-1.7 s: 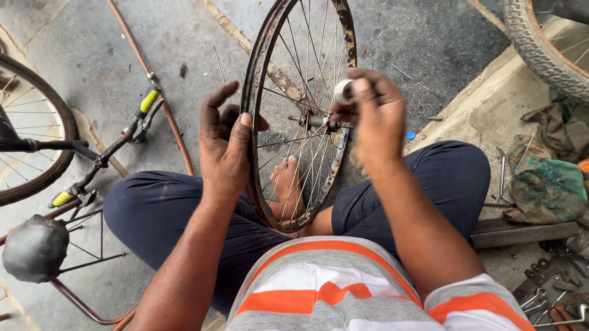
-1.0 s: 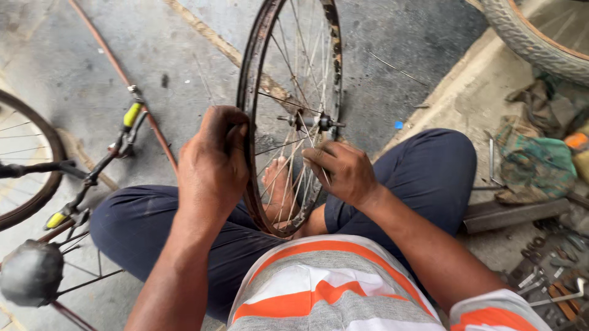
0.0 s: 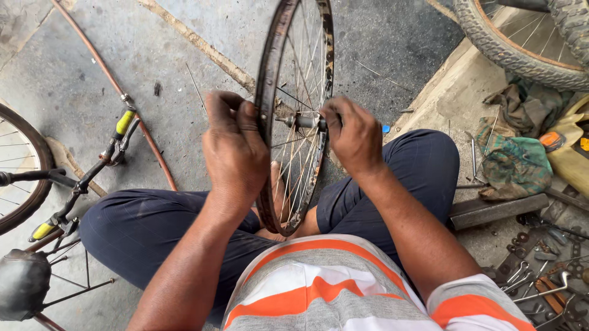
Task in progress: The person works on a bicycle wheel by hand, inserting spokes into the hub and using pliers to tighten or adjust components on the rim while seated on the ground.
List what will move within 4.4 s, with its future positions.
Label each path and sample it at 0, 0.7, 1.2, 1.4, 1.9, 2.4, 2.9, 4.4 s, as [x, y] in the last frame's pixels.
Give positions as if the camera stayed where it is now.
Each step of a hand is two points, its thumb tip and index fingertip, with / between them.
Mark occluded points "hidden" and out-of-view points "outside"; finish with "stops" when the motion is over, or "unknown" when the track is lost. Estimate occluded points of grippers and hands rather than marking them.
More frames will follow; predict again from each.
spoked bicycle wheel without tire: [294, 112] [313, 117] [319, 118] [313, 118] [318, 116] [320, 114] [312, 117] [288, 110]
broken wire spoke: hidden hidden hidden [324, 86] [331, 85] [340, 75] hidden hidden
left hand: [246, 102]/[239, 104] [282, 120]/[274, 116] [282, 117]/[272, 115] [278, 118]/[269, 116] [273, 114]/[269, 118] [292, 63]/[306, 49] [290, 52]/[296, 39] [267, 58]/[279, 71]
right hand: [320, 110]/[330, 110] [314, 93]/[318, 87] [317, 79]/[318, 70] [311, 86]/[317, 73] [327, 96]/[330, 85] [326, 81]/[331, 80] [318, 87]/[331, 62] [361, 91]/[358, 96]

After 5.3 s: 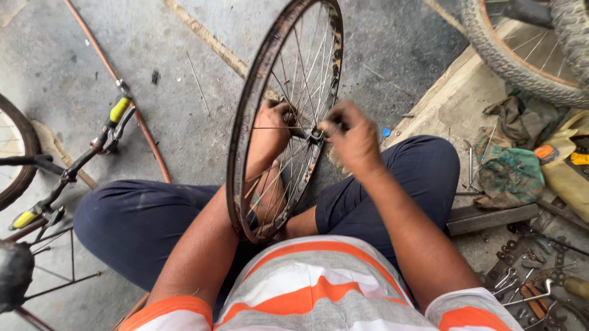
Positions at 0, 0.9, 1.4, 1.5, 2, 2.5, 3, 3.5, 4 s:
spoked bicycle wheel without tire: [287, 121] [291, 120] [298, 118] [301, 118] [313, 119] [314, 109] [296, 126] [281, 123] [282, 120]
round metal spoke key: hidden hidden hidden hidden hidden hidden [357, 131] [328, 117] [333, 123]
left hand: [281, 115]/[288, 104] [263, 102]/[261, 108] [279, 102]/[277, 96] [294, 107]/[293, 111] [224, 96]/[221, 100] [315, 172]/[291, 114] [282, 123]/[282, 90] [255, 109]/[252, 79] [255, 151]/[248, 124]
right hand: [324, 119]/[332, 114] [285, 65]/[278, 37] [309, 72]/[300, 36] [313, 71]/[306, 36] [328, 69]/[326, 34] [356, 44]/outside [353, 127]/[350, 122] [335, 113]/[328, 114] [335, 122]/[335, 120]

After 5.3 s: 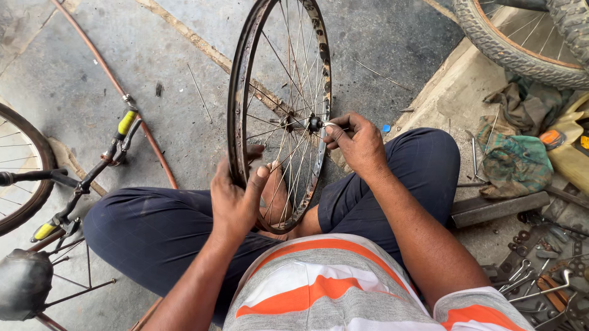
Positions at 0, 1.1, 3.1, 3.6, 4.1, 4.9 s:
spoked bicycle wheel without tire: [281, 116] [294, 113] hidden hidden [329, 96] [295, 110]
round metal spoke key: [329, 129] [321, 128] [462, 156] stops
left hand: [264, 163]/[257, 154] [269, 125]/[269, 101] unknown
right hand: [330, 128]/[332, 127] [316, 137]/[322, 128] [439, 182]/[447, 176] [517, 320]/[518, 322] [501, 315]/[495, 311] [583, 179]/[577, 171]

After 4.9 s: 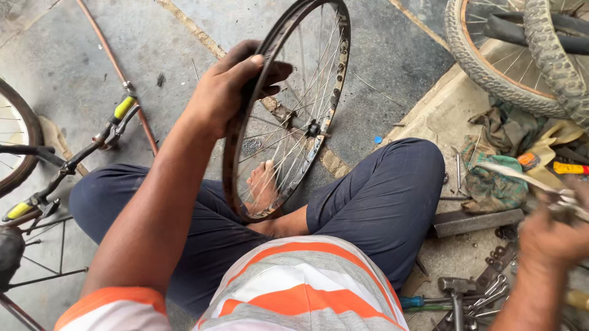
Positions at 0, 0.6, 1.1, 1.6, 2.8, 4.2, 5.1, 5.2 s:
spoked bicycle wheel without tire: [289, 115] [274, 113] [289, 114] [294, 115] [289, 115] [277, 110] stops
silver pliers: [538, 187] [337, 185] [324, 95] [312, 69] [289, 60] [294, 60] [292, 53] [288, 56]
left hand: [259, 56]/[275, 49] [224, 67]/[239, 57] [246, 71]/[256, 61] [251, 70]/[264, 63] [258, 63]/[272, 71] [238, 63]/[247, 58] [236, 59]/[251, 59] [234, 59]/[251, 59]
right hand: [555, 196]/[550, 188] [336, 201]/[319, 188] [350, 110]/[331, 86] [325, 72]/[312, 50] [329, 60]/[310, 41] [328, 56]/[300, 38] [321, 44]/[312, 14] [316, 49]/[310, 23]

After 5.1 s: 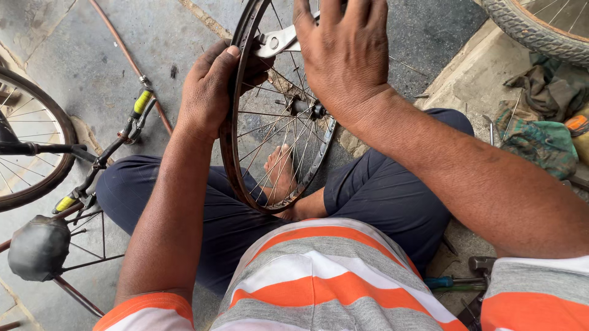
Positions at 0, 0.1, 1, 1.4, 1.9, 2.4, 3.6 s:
spoked bicycle wheel without tire: [283, 101] [281, 101] [285, 102] [287, 103] [287, 105] [294, 107] [297, 108]
silver pliers: [287, 39] [283, 42] [285, 46] [287, 49] [284, 48] [339, 128] [489, 168]
left hand: [232, 48]/[250, 46] [229, 48]/[250, 46] [234, 49]/[253, 44] [235, 47]/[252, 43] [236, 46]/[255, 43] [237, 47]/[265, 50] [250, 51]/[254, 48]
right hand: [326, 23]/outside [321, 30]/outside [324, 36]/[310, 6] [321, 31]/[317, 14] [327, 29]/[337, 35] [355, 138]/[358, 128] [324, 115]/[325, 98]

